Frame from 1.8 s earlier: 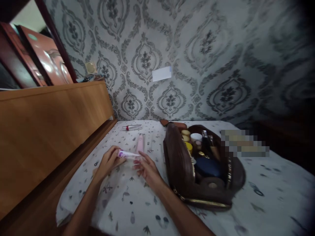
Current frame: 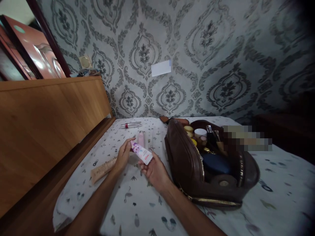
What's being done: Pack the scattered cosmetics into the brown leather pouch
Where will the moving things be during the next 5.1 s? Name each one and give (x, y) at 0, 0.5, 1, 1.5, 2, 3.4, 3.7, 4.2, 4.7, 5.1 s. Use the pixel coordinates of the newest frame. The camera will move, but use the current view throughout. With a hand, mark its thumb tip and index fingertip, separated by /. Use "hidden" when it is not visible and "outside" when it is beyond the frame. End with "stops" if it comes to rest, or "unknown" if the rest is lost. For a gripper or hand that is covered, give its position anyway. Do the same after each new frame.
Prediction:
white tube with purple print and pink cap: (142, 153) (144, 151) (143, 152) (143, 152) (134, 152) (134, 155) stops
beige cosmetic tube: (103, 170) (115, 158) (109, 148) stops
left hand: (131, 141)/(136, 140) (124, 158)/(124, 151) (119, 147)/(121, 142) (134, 141)/(134, 145) (127, 143)/(132, 145) (126, 142)/(127, 141) (125, 142)/(126, 141) (126, 142)/(127, 141) stops
right hand: (150, 151)/(141, 153) (151, 152)/(144, 153) (153, 154)/(144, 155) (150, 152)/(143, 153) (138, 160)/(137, 153) (141, 154)/(138, 157) (138, 158)/(137, 159) (137, 162)/(138, 157) stops

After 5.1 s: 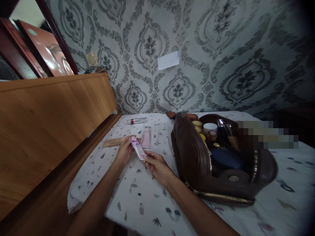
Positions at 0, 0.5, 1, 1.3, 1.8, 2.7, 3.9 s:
white tube with purple print and pink cap: (138, 149) (139, 149) (139, 151) (138, 150) (138, 148) (149, 136) (253, 125)
left hand: (133, 138)/(135, 136) (133, 138)/(136, 136) (133, 138)/(136, 137) (133, 138)/(136, 137) (132, 138)/(133, 137) (149, 126)/(148, 122) (256, 114)/(250, 103)
right hand: (142, 156)/(142, 152) (143, 157)/(144, 151) (144, 158)/(142, 152) (146, 158)/(140, 151) (147, 159)/(143, 153) stops

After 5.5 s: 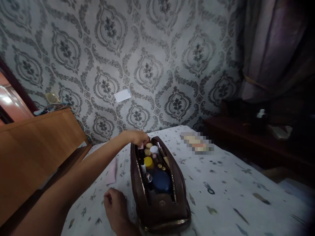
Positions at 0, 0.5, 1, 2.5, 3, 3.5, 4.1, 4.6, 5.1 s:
left hand: (139, 147)/(143, 147) (140, 148)/(145, 147) (139, 149)/(146, 147) (141, 134)/(140, 137) (106, 167)/(108, 167) (111, 178)/(107, 173) (104, 177)/(105, 179) (108, 178)/(107, 181) (108, 197)/(115, 183)
right hand: (108, 198)/(103, 199) (108, 199)/(103, 199) (108, 199)/(103, 198) (107, 198)/(102, 201) (108, 189)/(106, 195) (114, 182)/(114, 181) (110, 183)/(112, 182) unknown

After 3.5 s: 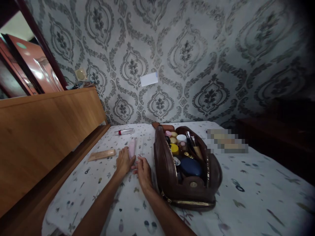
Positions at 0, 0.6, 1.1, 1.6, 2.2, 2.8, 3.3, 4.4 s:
pale pink tube with silver cap: (132, 149) (130, 149) (135, 153) (135, 155) (134, 156) (137, 157) (137, 155) (153, 132)
left hand: (133, 156)/(129, 151) (127, 154)/(127, 155) (132, 155)/(130, 157) (134, 170)/(139, 160) (133, 163)/(131, 167) (133, 155)/(131, 157) (137, 155)/(135, 155) (151, 125)/(143, 111)

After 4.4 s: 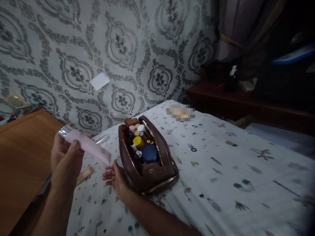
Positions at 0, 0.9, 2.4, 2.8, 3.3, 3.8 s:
pale pink tube with silver cap: (86, 144) (114, 137) (119, 139) (127, 143) (130, 148) (133, 147)
left hand: (80, 139)/(74, 125) (108, 133)/(101, 113) (117, 139)/(113, 115) (128, 146)/(129, 124) (130, 145)/(132, 138) (132, 142)/(136, 142)

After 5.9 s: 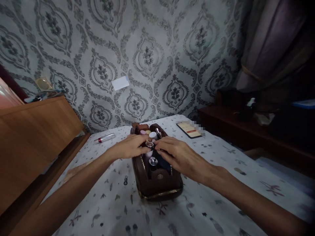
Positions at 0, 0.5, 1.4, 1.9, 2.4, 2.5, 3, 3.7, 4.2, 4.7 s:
beige cosmetic tube: (75, 170) (75, 170) (79, 169) (86, 170) (105, 171) (105, 170) (108, 171) (104, 169) (102, 170) (102, 169)
left hand: (150, 148)/(153, 146) (125, 182)/(133, 170) (74, 175)/(81, 166) (87, 172)/(85, 170) (110, 163)/(110, 161) (109, 161)/(110, 159) (106, 155)/(113, 154) (103, 155)/(112, 154) (101, 154)/(109, 156) (99, 156)/(106, 155)
right hand: (158, 149)/(154, 153) (114, 211)/(110, 177) (110, 173)/(106, 180) (111, 172)/(105, 182) (109, 177)/(107, 177) (109, 175)/(108, 177) (106, 184)/(113, 178) (106, 186)/(110, 176) (105, 184)/(108, 173) (104, 185)/(112, 168)

